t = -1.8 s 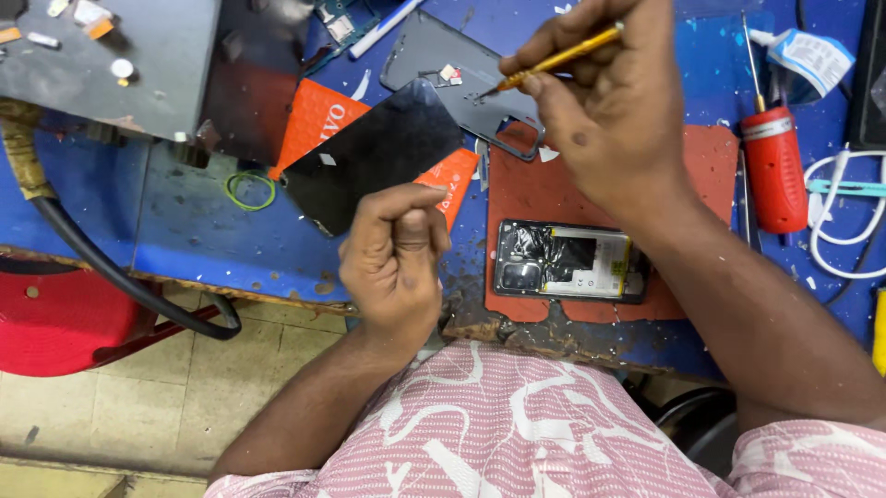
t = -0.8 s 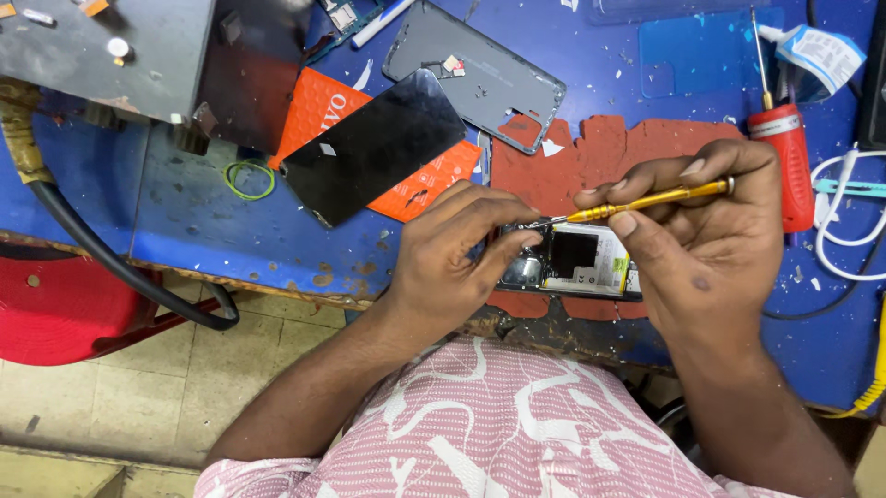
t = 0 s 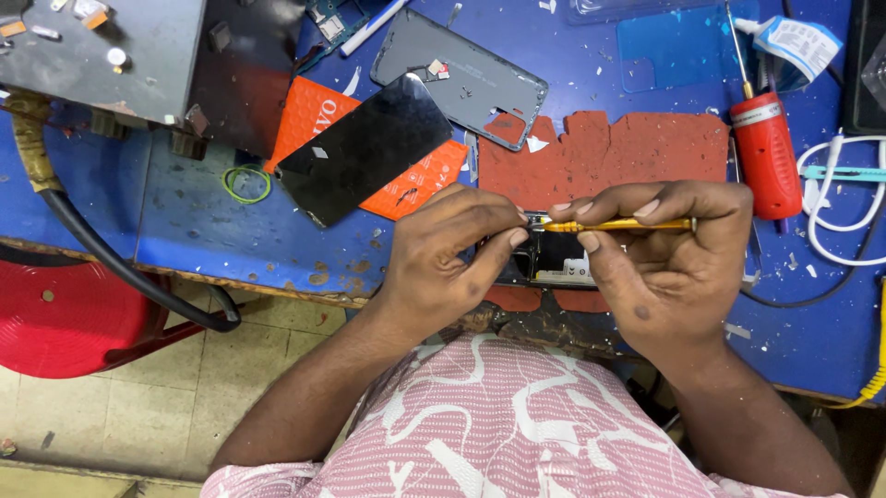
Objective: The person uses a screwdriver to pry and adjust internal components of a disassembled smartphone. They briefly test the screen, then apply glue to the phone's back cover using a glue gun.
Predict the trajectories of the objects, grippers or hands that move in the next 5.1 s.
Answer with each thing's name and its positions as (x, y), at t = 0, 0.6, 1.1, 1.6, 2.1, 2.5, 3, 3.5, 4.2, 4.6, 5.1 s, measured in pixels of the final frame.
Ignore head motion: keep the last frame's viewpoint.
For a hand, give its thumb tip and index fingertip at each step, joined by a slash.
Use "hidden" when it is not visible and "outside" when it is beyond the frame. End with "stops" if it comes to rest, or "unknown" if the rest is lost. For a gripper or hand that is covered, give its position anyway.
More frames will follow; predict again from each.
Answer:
gold precision screwdriver: (615, 225) (718, 243) (720, 252) (713, 245) (726, 224) (711, 212) (707, 210) (706, 239) (693, 232) (705, 222) (698, 226)
left hand: (520, 234)/(517, 224) (521, 259)/(529, 250) (534, 293)/(548, 275) (531, 288)/(545, 275) (530, 288)/(545, 275) (529, 287)/(543, 274) (528, 287)/(542, 274) (530, 285)/(544, 271) (545, 259)/(560, 251) (570, 255)/(560, 262) (580, 264)/(595, 259)
right hand: (592, 235)/(654, 208) (693, 243)/(767, 237) (704, 257)/(757, 245) (687, 243)/(735, 229) (705, 230)/(766, 208) (705, 216)/(752, 180) (700, 215)/(742, 178) (664, 232)/(716, 222) (668, 243)/(675, 222) (663, 227)/(700, 204) (657, 235)/(685, 210)

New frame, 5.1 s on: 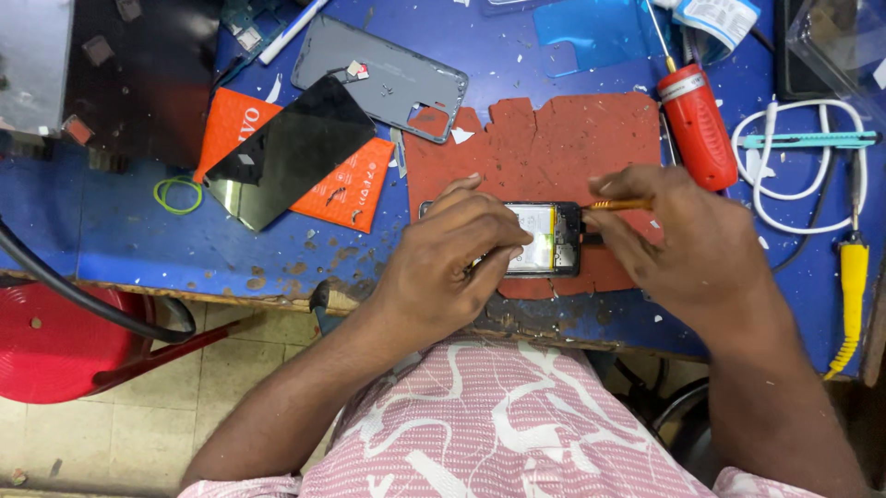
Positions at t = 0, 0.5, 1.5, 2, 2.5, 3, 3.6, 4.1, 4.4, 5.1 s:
gold precision screwdriver: (627, 205) (636, 206) (624, 282) (611, 289) (603, 288) (603, 288) (608, 283) (576, 275) hidden hidden
left hand: (511, 251)/(522, 245) (524, 248)/(525, 240) (540, 263)/(544, 249) (529, 285)/(543, 220) (534, 266)/(540, 214) stops
right hand: (590, 217)/(613, 189) (603, 215)/(625, 189) (586, 280)/(651, 270) (594, 301)/(622, 292) (587, 295)/(624, 281) (593, 298)/(621, 295) (578, 289)/(606, 270) (565, 287)/(584, 262) (579, 313)/(584, 294) (571, 311)/(578, 293)

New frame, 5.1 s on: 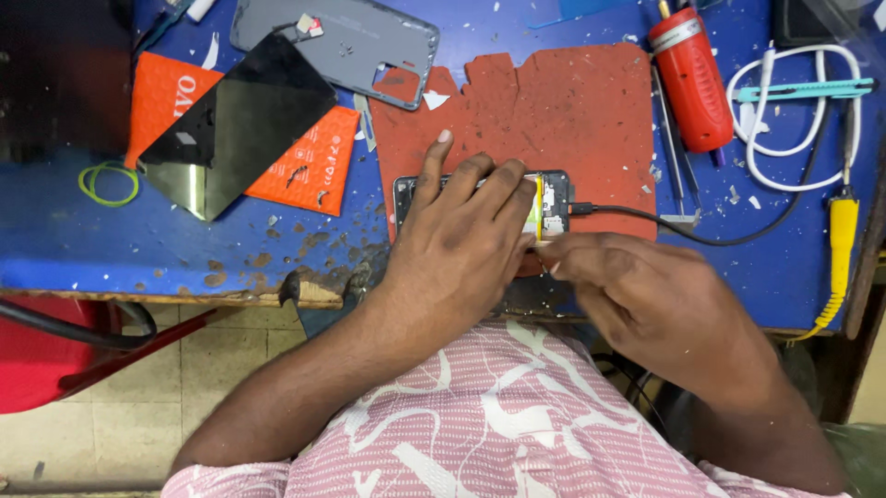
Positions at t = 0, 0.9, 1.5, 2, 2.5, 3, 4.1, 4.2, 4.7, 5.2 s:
gold precision screwdriver: hidden outside outside (540, 30) (643, 169) (665, 205) (649, 156) (647, 155) (639, 163) (586, 148)
left hand: (520, 240)/(526, 180) (420, 220)/(435, 186) (434, 190)/(430, 168) (426, 167)/(404, 129) (519, 194)/(515, 180) (526, 211)/(527, 198) (501, 233)/(510, 218) (500, 231)/(509, 216) (498, 235)/(508, 217) (499, 218)/(518, 205)
right hand: (565, 287)/(573, 269) (367, 7)/outside outside (514, 54)/outside (619, 184)/(700, 166) (632, 213)/(719, 201) (620, 161)/(682, 135) (619, 158)/(679, 134) (608, 171)/(663, 144) (560, 167)/(564, 131)

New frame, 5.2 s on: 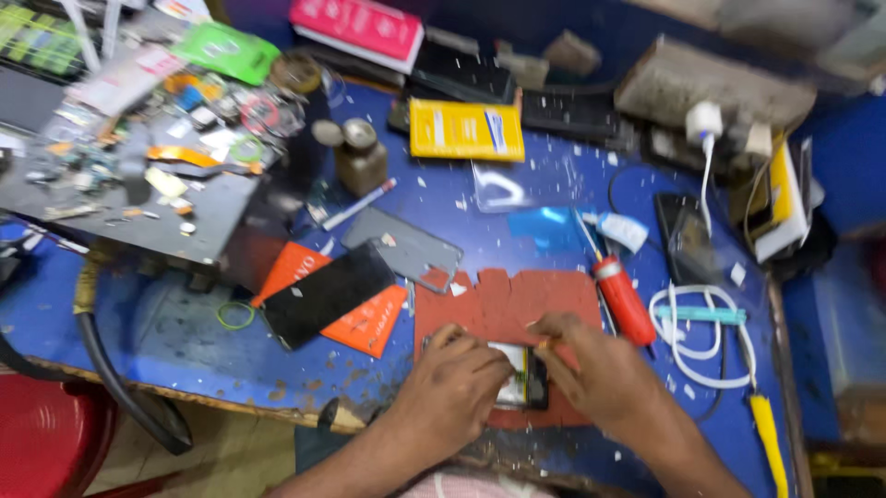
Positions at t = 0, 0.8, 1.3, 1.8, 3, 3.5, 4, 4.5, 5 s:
gold precision screwdriver: (554, 342) (557, 331) (545, 344) (573, 324) (595, 327) (592, 382) (581, 380) (571, 362) (586, 347)
left hand: (494, 385)/(508, 376) (517, 299)/(515, 294) (512, 319)/(504, 312) (517, 324)/(504, 312) (540, 335)/(517, 320) (495, 280)/(504, 273) (490, 266)/(495, 268) (465, 287)/(475, 269) (158, 310)/(149, 300)
right hand: (537, 353)/(539, 330) (551, 348)/(549, 327) (541, 356)/(543, 338) (556, 334)/(569, 308) (575, 329)/(608, 308) (579, 384)/(611, 369) (563, 381)/(587, 365) (553, 372)/(565, 352) (567, 342)/(575, 331)

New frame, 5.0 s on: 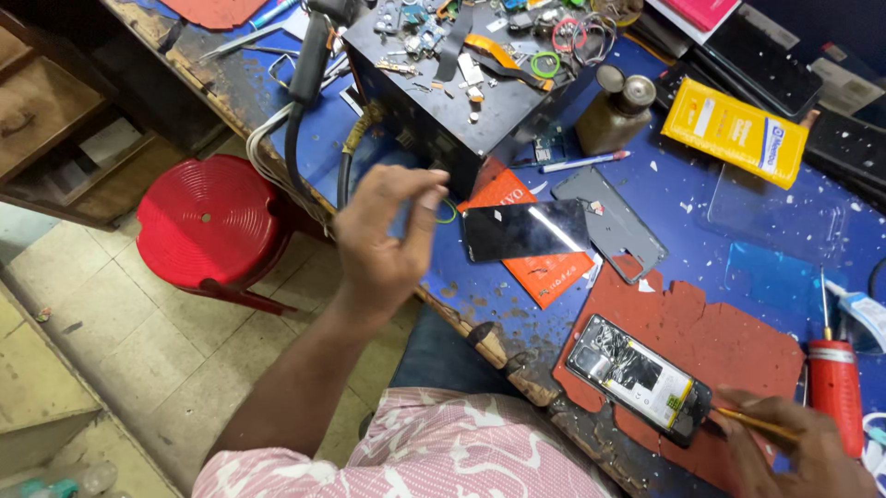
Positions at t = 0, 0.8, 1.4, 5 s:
gold precision screwdriver: (755, 422) (774, 424) (769, 423) (835, 403)
left hand: (433, 186)/(436, 174) (359, 90)/(354, 78) (366, 3)/(357, 2) (853, 180)/(841, 191)
right hand: (734, 405)/(747, 400) (737, 412)/(756, 411) (729, 408)/(765, 407) (789, 394)/(858, 392)

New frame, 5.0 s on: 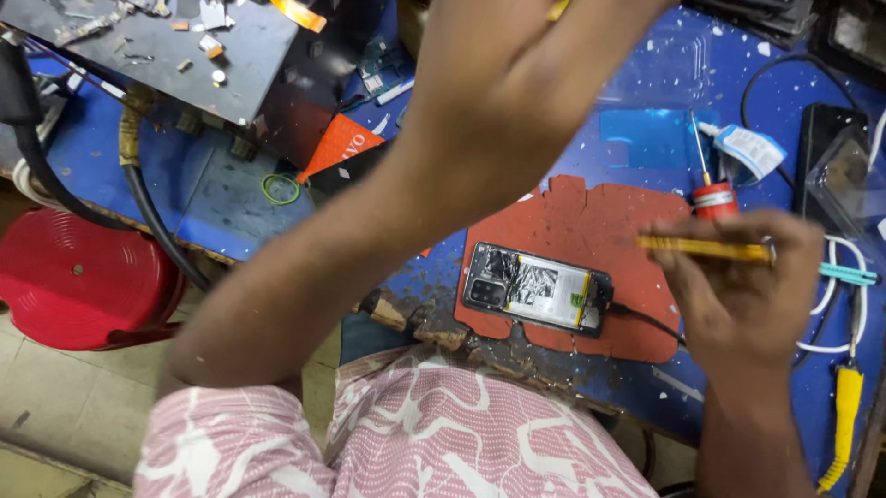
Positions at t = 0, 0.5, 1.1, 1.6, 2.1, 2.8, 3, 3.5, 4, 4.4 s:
gold precision screwdriver: (699, 248) (507, 116) (694, 246) (691, 289) (694, 301) (696, 308) (706, 323) (661, 348) (655, 345) (655, 343)
left hand: (615, 15)/(615, 32) (437, 26)/(455, 36) (579, 239)/(614, 213) (598, 282)/(597, 269) (593, 280)/(591, 268) (588, 276)/(591, 267) (577, 275)/(583, 266) (550, 297)/(557, 296) stops
right hand: (662, 251)/(715, 231) (496, 128)/(513, 92) (678, 254)/(747, 232) (669, 291)/(734, 284) (668, 298)/(739, 302) (670, 305)/(743, 314) (681, 317)/(754, 327) (644, 345)/(686, 342) (635, 337)/(680, 338) (639, 341)/(676, 339)

